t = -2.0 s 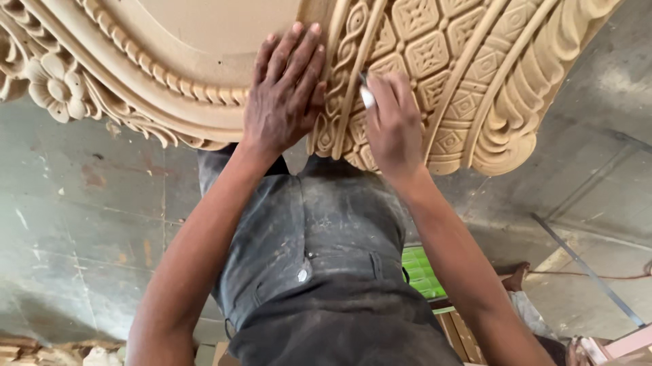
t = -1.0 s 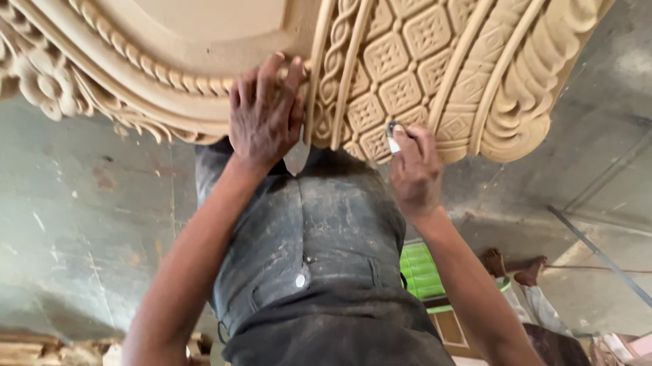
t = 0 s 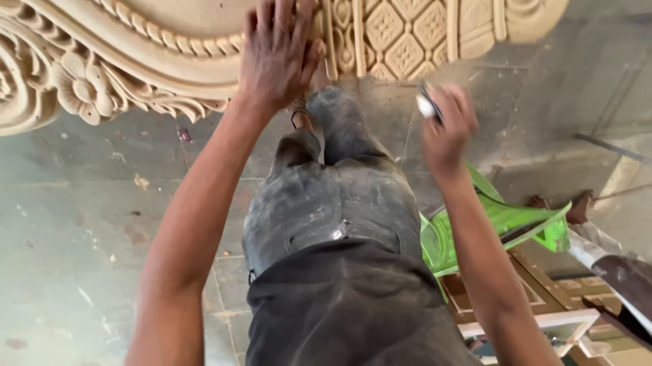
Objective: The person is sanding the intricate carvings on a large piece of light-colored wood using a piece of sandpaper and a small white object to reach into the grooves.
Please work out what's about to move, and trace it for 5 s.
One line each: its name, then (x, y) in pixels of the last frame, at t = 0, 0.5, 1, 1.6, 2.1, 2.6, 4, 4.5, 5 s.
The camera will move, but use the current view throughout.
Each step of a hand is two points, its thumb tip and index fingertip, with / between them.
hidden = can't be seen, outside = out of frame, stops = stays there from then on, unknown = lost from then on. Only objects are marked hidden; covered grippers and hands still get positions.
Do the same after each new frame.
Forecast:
small folded dark sandpaper: (429, 101) (372, 64) (388, 79) (415, 123) (399, 107) (350, 105) hidden hidden hidden
left hand: (319, 49)/(311, 3) (319, 43)/(311, 7) (314, 38)/(303, 5) (306, 44)/(301, 7) (380, 108)/(384, 88) (339, 108)/(332, 90) (306, 117)/(307, 86) (317, 127)/(313, 93) (309, 122)/(312, 92)
right hand: (430, 112)/(429, 99) (389, 68)/(381, 61) (396, 90)/(394, 82) (417, 121)/(414, 109) (408, 106)/(401, 96) (366, 91)/(349, 97) outside outside outside

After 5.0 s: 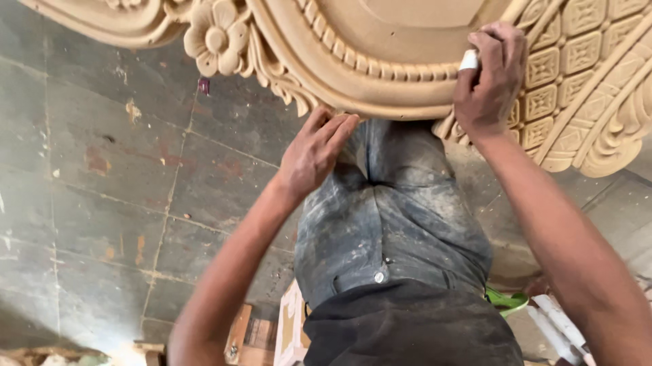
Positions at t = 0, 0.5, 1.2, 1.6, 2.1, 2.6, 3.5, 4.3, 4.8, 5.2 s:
small folded dark sandpaper: hidden hidden (322, 115) hidden hidden hidden hidden (338, 111) (337, 113) (333, 106)
left hand: (337, 143)/(353, 117) (351, 148)/(367, 124) (326, 154)/(343, 132) (348, 141)/(359, 113) (322, 133)/(347, 111) (341, 122)/(360, 111) (327, 115)/(350, 108) (336, 126)/(333, 111) (340, 125)/(333, 106) (337, 123)/(326, 102)
right hand: (478, 55)/(478, 39) (477, 63)/(477, 47) (482, 62)/(481, 43) (482, 59)/(481, 43) (488, 67)/(487, 51) (487, 71)/(484, 52) (432, 47)/(420, 24) (401, 21)/outside (400, 32)/outside (406, 25)/outside

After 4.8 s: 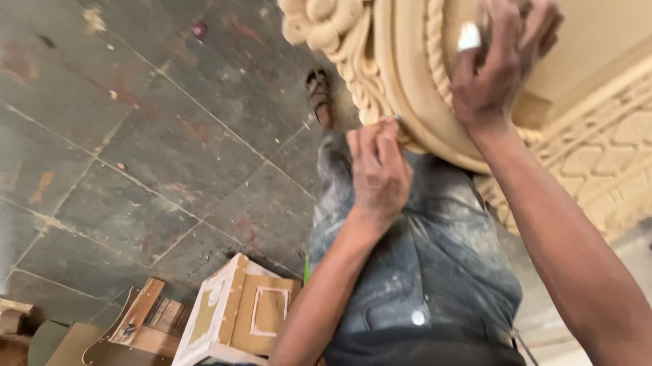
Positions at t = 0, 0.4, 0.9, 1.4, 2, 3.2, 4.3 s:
small folded dark sandpaper: (393, 120) (393, 112) (388, 115) (384, 119) (379, 96) (380, 100) (328, 86)
left hand: (389, 134)/(393, 112) (388, 131)/(389, 106) (341, 152)/(337, 131) (374, 136)/(386, 121) (366, 116)/(369, 105) (362, 107)/(362, 91) (340, 91)/(337, 82)
right hand: (477, 42)/(492, 1) (479, 35)/outside (488, 21)/outside (494, 32)/outside (491, 16)/outside unknown

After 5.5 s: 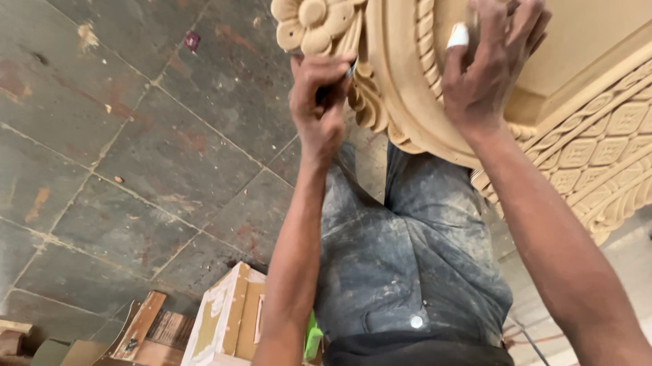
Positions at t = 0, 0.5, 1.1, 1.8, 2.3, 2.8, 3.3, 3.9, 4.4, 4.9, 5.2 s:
small folded dark sandpaper: (344, 74) (346, 74) (318, 61) hidden hidden hidden hidden hidden hidden hidden hidden
left hand: (338, 89)/(338, 82) (336, 94)/(338, 86) (344, 88)/(355, 66) (327, 80)/(354, 69) (337, 141)/(355, 136) (354, 124)/(378, 113) (362, 127)/(381, 115) (360, 61)/(386, 57) (392, 54)/(393, 62) (375, 79)/(370, 67) (359, 69)/(362, 58)
right hand: (467, 48)/(481, 4) (468, 49)/(482, 10) (468, 48)/(472, 12) (459, 46)/(467, 10) (453, 49)/(463, 16) (452, 52)/(472, 4) (453, 49)/(468, 6) (453, 54)/(466, 19) (456, 50)/(468, 17) (452, 47)/(468, 17) (453, 49)/(476, 3)

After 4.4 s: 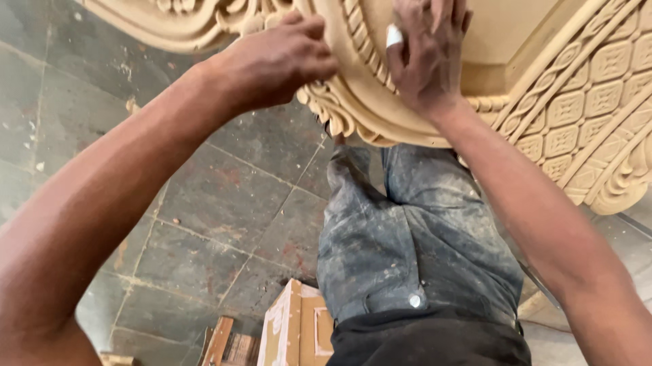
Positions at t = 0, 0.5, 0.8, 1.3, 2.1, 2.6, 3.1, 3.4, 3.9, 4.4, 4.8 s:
left hand: (325, 66)/(331, 72) (315, 92)/(310, 82) (301, 86)/(302, 75) (301, 61)/(312, 62) (297, 69)/(313, 57) (308, 99)/(318, 95) (302, 103)/(303, 76) (306, 111)/(301, 82) (310, 93)/(303, 69) (315, 79)/(310, 44) (289, 110)/(290, 83)
right hand: (401, 43)/(401, 9) (395, 41)/(401, 9) (395, 43)/outside (402, 42)/(398, 7) (403, 30)/outside (414, 29)/outside (418, 27)/outside (409, 25)/outside (416, 27)/outside (415, 22)/outside (414, 26)/outside

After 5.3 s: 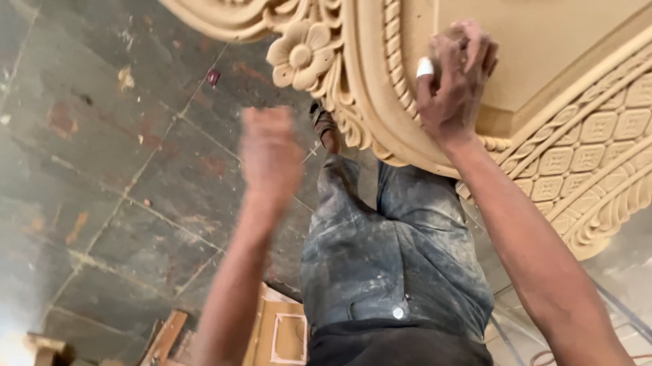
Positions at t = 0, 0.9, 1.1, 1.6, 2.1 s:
small folded dark sandpaper: hidden hidden (257, 44) (293, 48) (328, 52)
left hand: (284, 137)/(287, 119) (284, 91)/(305, 83) (275, 65)/(284, 60) (270, 65)/(282, 70) (309, 61)/(319, 56)

